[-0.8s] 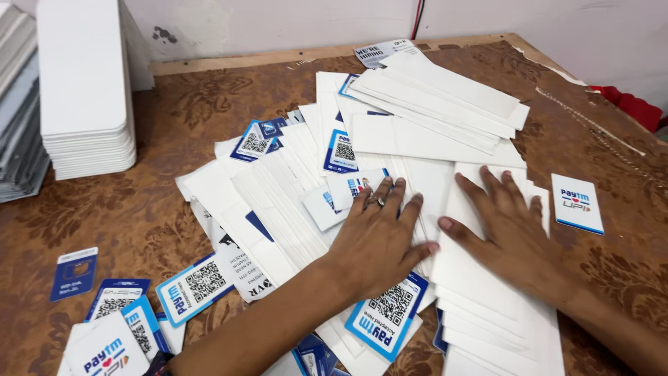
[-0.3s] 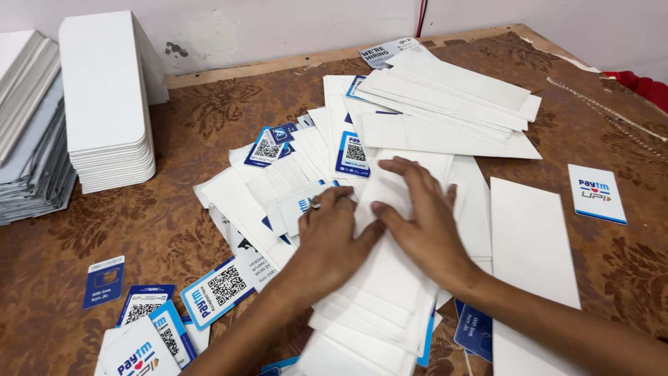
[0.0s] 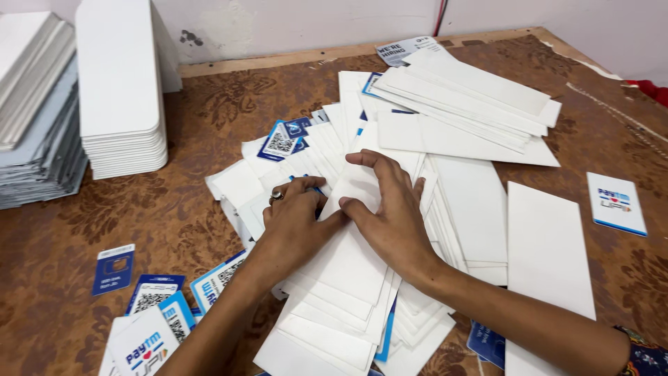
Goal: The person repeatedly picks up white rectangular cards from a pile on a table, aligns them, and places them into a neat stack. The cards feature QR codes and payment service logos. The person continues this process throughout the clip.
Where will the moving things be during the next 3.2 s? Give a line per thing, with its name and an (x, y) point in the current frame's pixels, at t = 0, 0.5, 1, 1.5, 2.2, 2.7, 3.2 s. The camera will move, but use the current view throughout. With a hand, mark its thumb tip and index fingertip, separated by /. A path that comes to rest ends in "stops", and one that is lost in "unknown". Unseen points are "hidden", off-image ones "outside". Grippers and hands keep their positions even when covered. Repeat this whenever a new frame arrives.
bunch of long white cards: (342, 261) (338, 243) (303, 132) (306, 119) (316, 118) (302, 134) (291, 110)
left hand: (345, 216)/(324, 215) (336, 198)/(323, 195) (268, 122)/(256, 94) (280, 130)/(226, 64) (348, 155)/(264, 84) (396, 186)/(186, 131) (370, 166)/(190, 89)
right hand: (345, 204)/(350, 163) (349, 193)/(337, 162) (333, 186)/(337, 128) (335, 200)/(342, 124) (349, 206)/(363, 137) (346, 235)/(348, 205) (344, 228)/(374, 157)

